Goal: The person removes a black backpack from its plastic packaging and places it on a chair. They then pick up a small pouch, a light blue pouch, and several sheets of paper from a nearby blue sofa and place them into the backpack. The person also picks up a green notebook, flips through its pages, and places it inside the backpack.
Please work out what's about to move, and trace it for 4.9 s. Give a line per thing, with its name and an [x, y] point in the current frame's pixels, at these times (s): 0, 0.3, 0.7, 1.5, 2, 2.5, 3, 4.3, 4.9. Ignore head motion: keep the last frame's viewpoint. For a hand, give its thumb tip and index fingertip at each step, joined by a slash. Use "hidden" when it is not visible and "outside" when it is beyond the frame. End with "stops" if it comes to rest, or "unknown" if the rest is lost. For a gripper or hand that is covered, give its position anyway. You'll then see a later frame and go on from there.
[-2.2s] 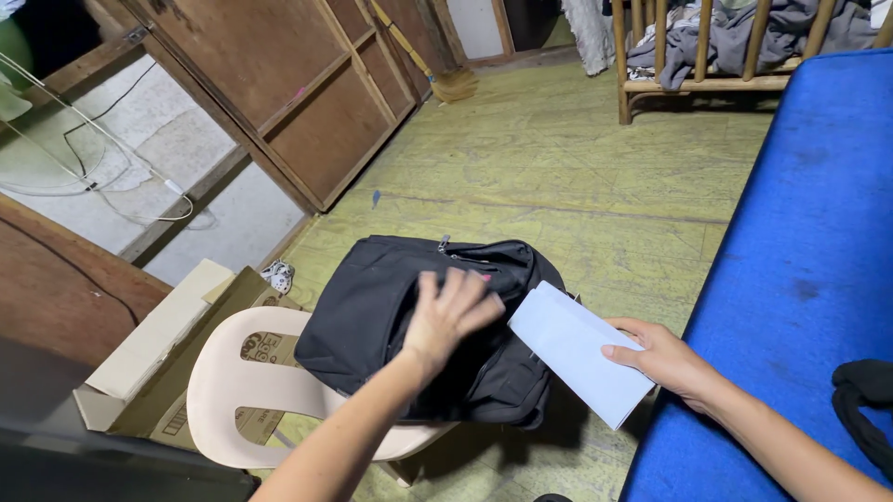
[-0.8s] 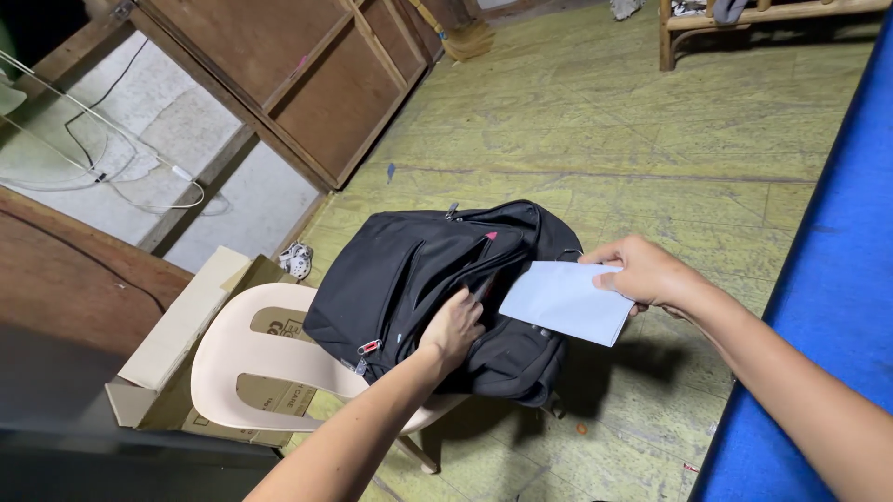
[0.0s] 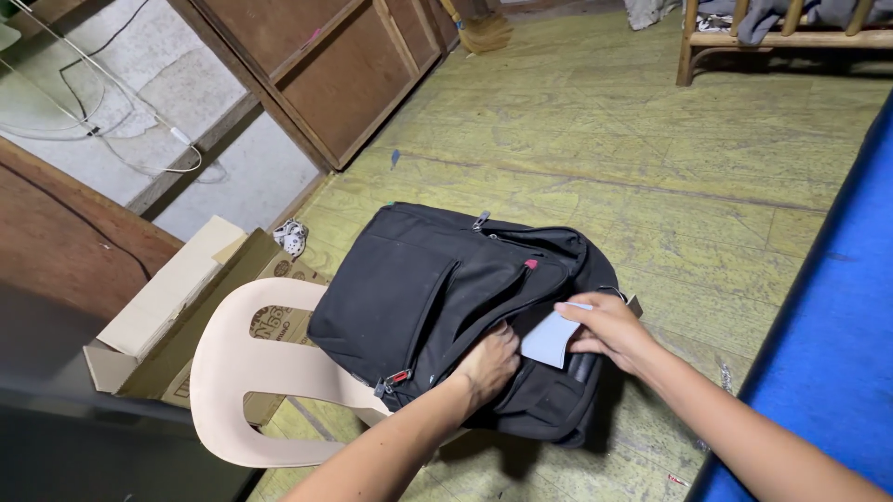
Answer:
black backpack: [453, 314] [451, 305] [477, 311] [471, 312] [475, 309] [484, 314] [491, 299] [737, 296] [737, 296]
folded light blue paper: [553, 336] [569, 332] [557, 308] [567, 323] hidden hidden hidden hidden hidden
left hand: [509, 369]/[512, 346] [501, 303]/[508, 263] [467, 242]/[468, 237] [506, 364]/[513, 349] [496, 362]/[489, 359] [508, 373]/[501, 372] [534, 366]/[533, 361] outside outside
right hand: [565, 313]/[566, 311] [581, 339]/[571, 350] [577, 319]/[566, 304] [559, 312]/[572, 310] [520, 315]/[513, 313] [524, 299]/[511, 295] [580, 310]/[572, 302] outside outside

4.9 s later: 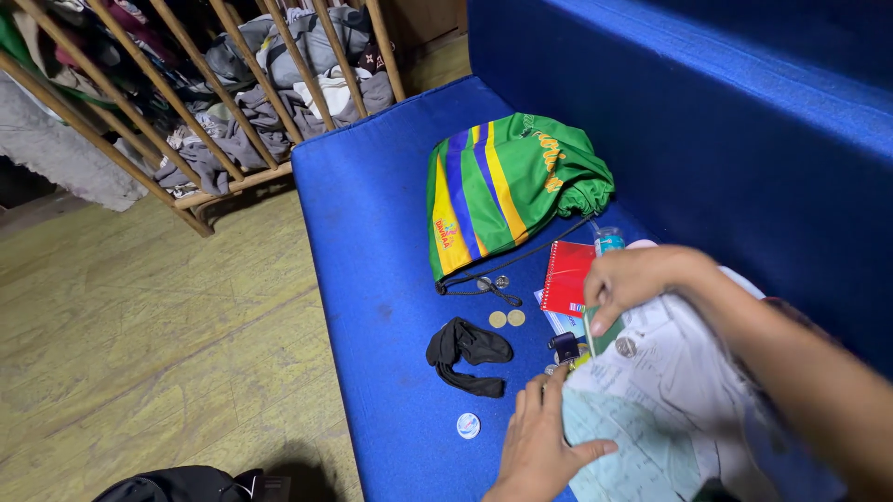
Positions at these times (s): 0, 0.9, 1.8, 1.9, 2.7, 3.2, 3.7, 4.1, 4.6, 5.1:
green notebook: [603, 332] [549, 172] [396, 337] [377, 380] [387, 398] [406, 393] [415, 392] [404, 395] [408, 403] [388, 406]
white ALPHA plastic packet: [555, 315] [550, 274] [455, 330] stops
left hand: [611, 453]/[557, 366] [509, 347]/[482, 327] [313, 357]/[360, 340] [293, 388]/[346, 356] [329, 410]/[322, 395] [385, 407]/[353, 388] [376, 392]/[327, 375] [404, 381]/[366, 378] [321, 417]/[309, 389] [391, 393]/[350, 382]
right hand: [598, 335]/[596, 315] [620, 83]/[638, 74] [465, 337]/[467, 313] [451, 403]/[449, 370] [448, 383]/[451, 355] [404, 348]/[429, 307] [449, 304]/[439, 294] [425, 316]/[414, 313] [467, 324]/[464, 309] [409, 365]/[399, 327]

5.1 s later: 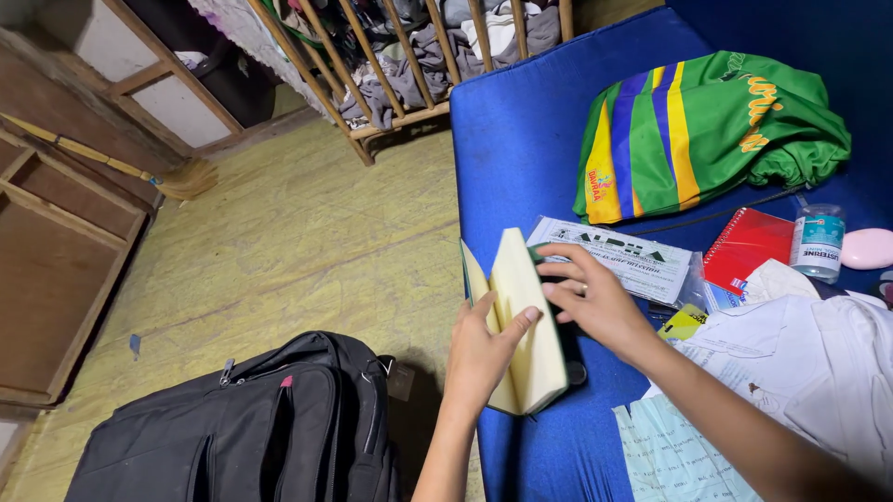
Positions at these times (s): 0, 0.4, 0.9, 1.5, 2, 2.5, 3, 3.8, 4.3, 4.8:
green notebook: [523, 323] [516, 323] [523, 324] [534, 320] [485, 327] [521, 330] [529, 326] [539, 322] [528, 324] [526, 323]
green and white certificate: hidden hidden hidden hidden hidden hidden hidden [542, 317] [542, 317] [572, 314]
left hand: [530, 311]/[491, 294] [493, 319]/[486, 311] [477, 321]/[479, 318] [501, 315]/[503, 318] [485, 319]/[480, 326] [477, 324]/[478, 324] [458, 319]/[477, 321] [474, 308]/[485, 312] [459, 315]/[474, 315] [456, 313]/[469, 313]
right hand: [550, 291]/[545, 254] [557, 290]/[550, 253] [585, 289]/[580, 260] [583, 288]/[575, 258] [500, 305]/[498, 274] [587, 293]/[579, 269] [589, 290]/[597, 246] [597, 267]/[593, 256] [587, 265]/[600, 263] [573, 293]/[575, 264]

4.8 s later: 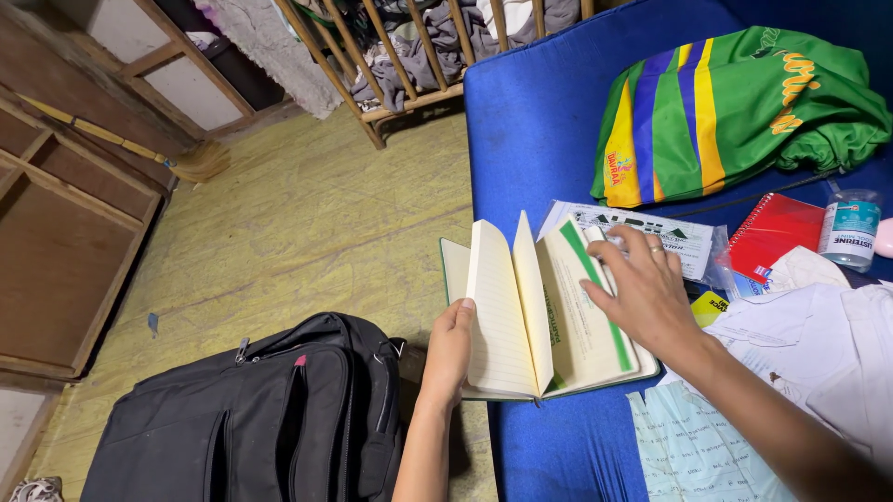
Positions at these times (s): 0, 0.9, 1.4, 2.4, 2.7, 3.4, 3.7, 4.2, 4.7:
green notebook: [537, 312] [526, 317] [520, 324] [531, 323] [534, 332] stops
green and white certificate: [586, 304] [568, 316] [572, 323] [594, 316] [617, 275] [637, 240] [623, 258] [630, 253] [624, 258]
left hand: [466, 302]/[479, 301] [495, 309]/[486, 303] [488, 313]/[482, 300] [501, 314]/[491, 303] stops
right hand: [587, 282]/[589, 253] [605, 387]/[584, 363] [627, 406]/[606, 383] [643, 319]/[646, 312] [673, 298]/[674, 284] [681, 293]/[680, 277] [684, 293]/[680, 276] [685, 301]/[682, 278] [680, 305]/[679, 290]

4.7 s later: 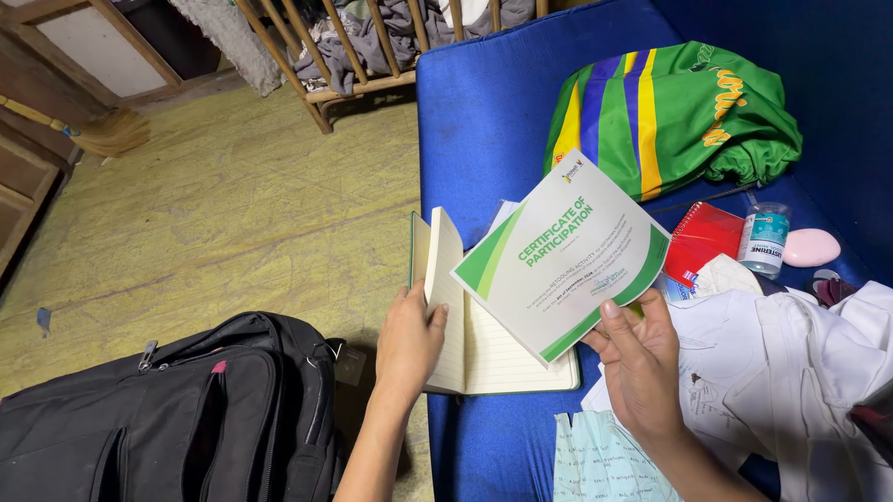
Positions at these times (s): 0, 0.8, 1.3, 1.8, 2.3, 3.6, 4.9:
green notebook: [479, 326] [479, 307] [476, 307] [476, 308] [484, 306] [515, 318] [503, 315]
green and white certificate: [561, 257] [513, 305] [509, 305] [506, 308] [518, 311] hidden hidden
left hand: [443, 306]/[429, 285] [445, 306]/[433, 285] [446, 305]/[432, 285] [451, 304]/[435, 279] [451, 278]/[449, 263] [576, 374]/[535, 304] [554, 374]/[528, 312]
right hand: [611, 304]/[610, 288] [534, 300]/[545, 253] [526, 300]/[538, 251] [528, 304]/[539, 255] [571, 281]/[577, 249] [565, 271]/[565, 265] [557, 255]/[548, 257]

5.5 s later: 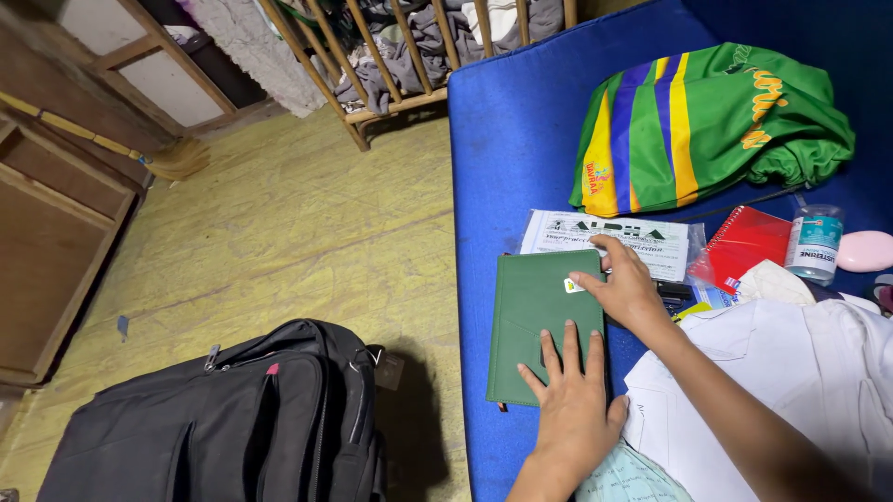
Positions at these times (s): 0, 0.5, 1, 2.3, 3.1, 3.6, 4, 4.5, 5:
black backpack: [223, 421] [223, 421] outside outside outside [207, 499] outside outside outside
green notebook: [547, 326] [555, 328] [552, 322] [402, 362] [361, 409] [360, 418] [350, 411] [317, 393] [284, 445]
left hand: [622, 404]/[591, 338] [494, 415]/[479, 373] [263, 478]/[249, 440] outside/[281, 464] [136, 488]/[151, 442] [294, 492]/[315, 468] outside [235, 500]/[232, 496] outside
right hand: [577, 277]/[596, 240] [576, 283]/[606, 258] [566, 264]/[568, 269] [450, 328]/[448, 325] [396, 382]/[402, 377] [397, 398]/[404, 379] [399, 401]/[395, 405] [332, 395]/[334, 389] [263, 481]/[278, 448]

